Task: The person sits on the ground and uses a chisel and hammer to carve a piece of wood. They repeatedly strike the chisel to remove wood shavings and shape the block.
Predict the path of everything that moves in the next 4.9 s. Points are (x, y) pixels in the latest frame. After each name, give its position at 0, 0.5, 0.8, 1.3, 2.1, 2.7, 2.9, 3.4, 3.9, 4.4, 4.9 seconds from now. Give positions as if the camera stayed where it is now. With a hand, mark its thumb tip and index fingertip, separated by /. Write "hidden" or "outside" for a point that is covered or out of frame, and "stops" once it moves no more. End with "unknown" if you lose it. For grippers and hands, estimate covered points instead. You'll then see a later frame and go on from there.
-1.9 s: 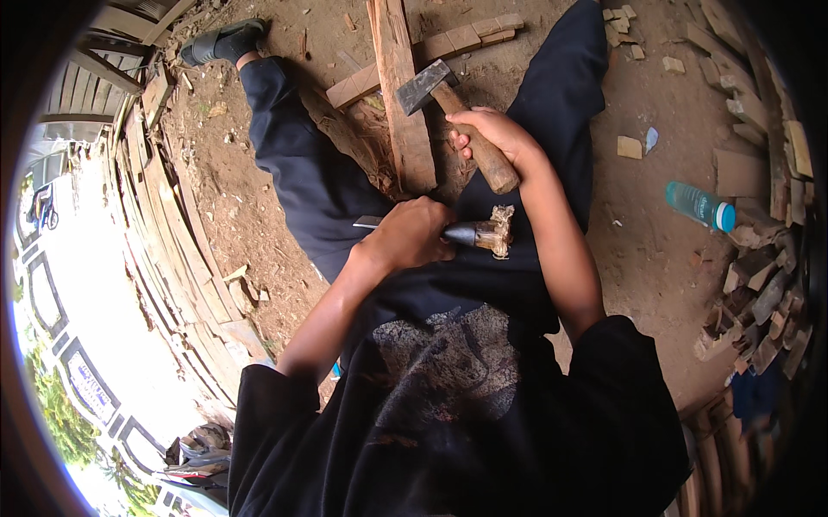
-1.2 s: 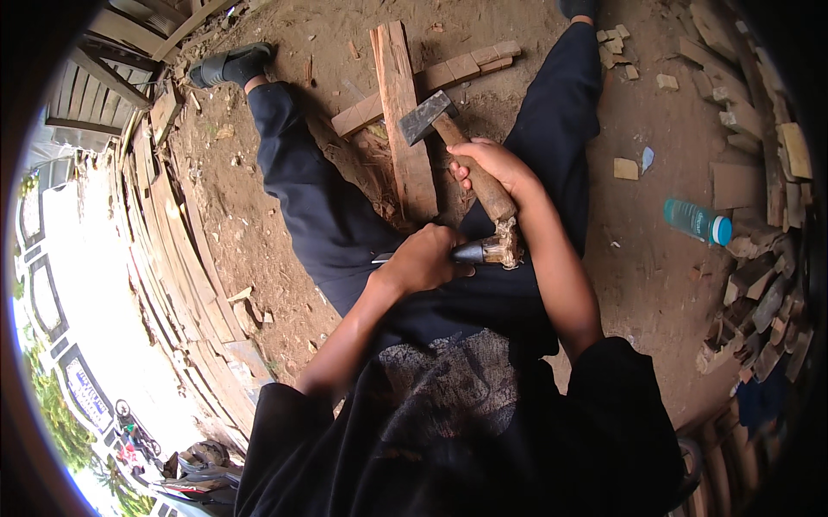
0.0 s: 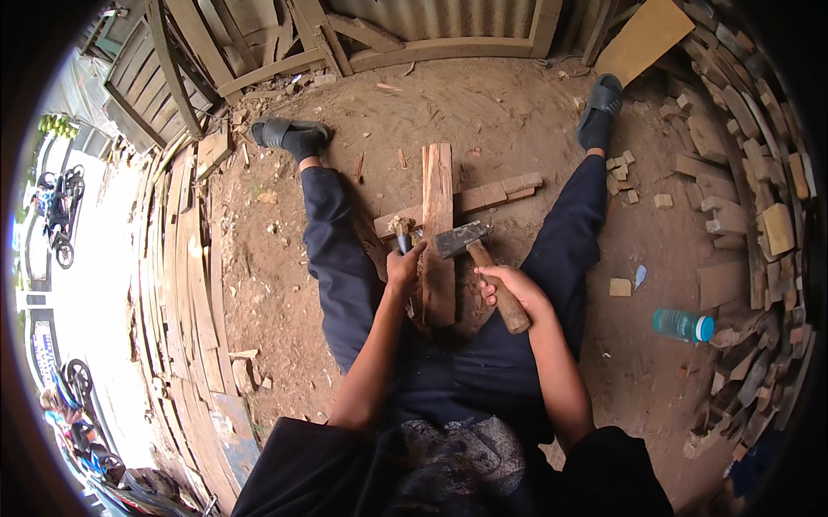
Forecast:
hammer with wooden handle: (485, 269) (484, 271) (485, 272) (484, 273) (480, 278) (480, 289) (485, 290) (488, 296) (487, 291) stops
left hand: (424, 241)/(415, 256) (433, 259)/(425, 263) (432, 262)/(422, 264) (423, 251)/(419, 259) stops
right hand: (480, 269)/(477, 272) (477, 271)/(471, 274) (473, 271)/(472, 275) (472, 277)/(477, 275) (457, 263)/(462, 263) (457, 277)/(466, 276) (461, 270)/(466, 271) (465, 278)/(472, 276) (464, 275)/(472, 270) (459, 276)/(468, 270) (459, 269)/(462, 269)

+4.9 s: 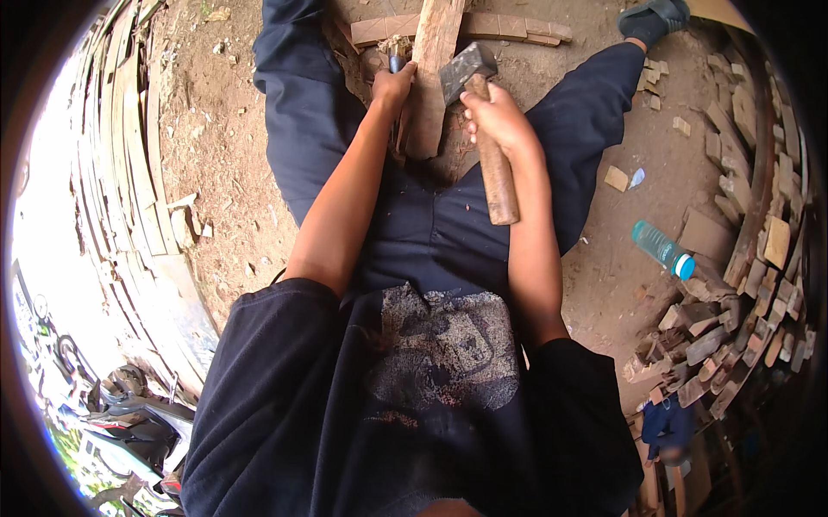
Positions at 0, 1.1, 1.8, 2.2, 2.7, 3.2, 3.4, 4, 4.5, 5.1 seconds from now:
hammer with wooden handle: (485, 124) (483, 135) (482, 136) (474, 141) (468, 121) (487, 132) (495, 129) (648, 136) (721, 127) hidden
metal chisel with frayed handle: (393, 70) (393, 71) (389, 112) (389, 112) (389, 112) (389, 112) (389, 112) (389, 112) (389, 112) hidden
long wooden block: (431, 65) (432, 54) (430, 51) (490, 26) (490, 26) (425, 49) (424, 49) (538, 23) (499, 2) outside
left hand: (414, 65)/(407, 81) (411, 66)/(394, 79) (426, 34)/(390, 34) outside (752, 249)/(734, 228) outside outside (507, 36)/outside (513, 4)/outside (520, 6)/outside
right hand: (459, 94)/(462, 95) (463, 103)/(465, 107) (468, 112)/(463, 114) (462, 117)/(457, 119) (459, 113)/(457, 119) (475, 111)/(481, 110) (486, 108)/(491, 107) (638, 133)/(648, 98) (686, 125)/(705, 81) unknown

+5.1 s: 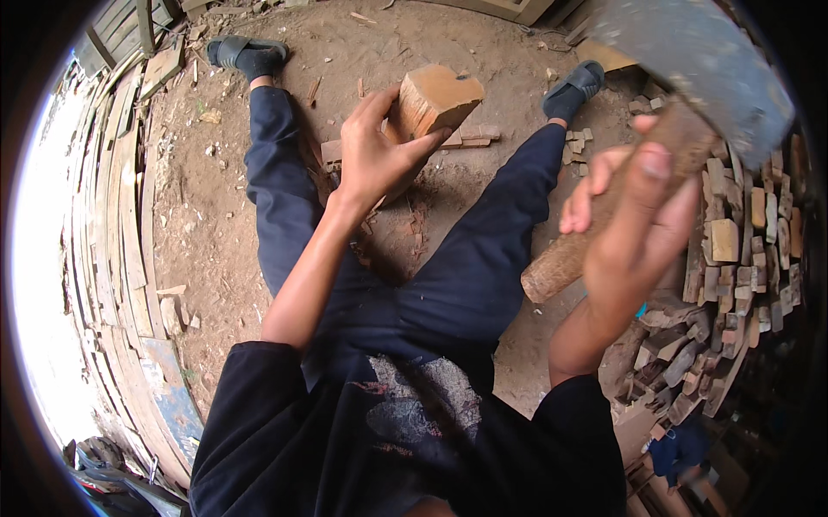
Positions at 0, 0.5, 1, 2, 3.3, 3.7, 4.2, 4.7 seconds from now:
hammer with wooden handle: (653, 158) (602, 143) (537, 155) (698, 192) (562, 169) (758, 235) (568, 180) (757, 274)
long wooden block: (420, 129) (422, 127) (426, 125) (445, 122) (446, 123) (454, 125) (446, 132) (426, 123)
left hand: (441, 134)/(406, 93) (443, 128)/(406, 90) (443, 131)/(411, 92) (450, 135)/(427, 87) (461, 135)/(431, 85) (470, 136)/(443, 86) (464, 151)/(425, 81) (418, 157)/(395, 127)
right hand: (630, 137)/(619, 111) (591, 137)/(578, 123) (517, 147)/(529, 147) (725, 161)/(687, 135) (542, 163)/(542, 174) (799, 208)/(785, 171) (540, 185)/(543, 173) unknown

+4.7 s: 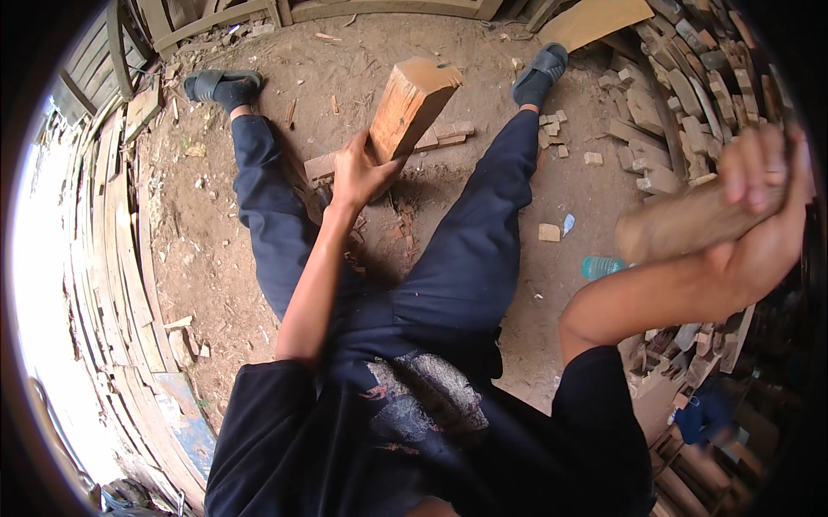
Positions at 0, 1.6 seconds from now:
hammer with wooden handle: (737, 204) (511, 151)

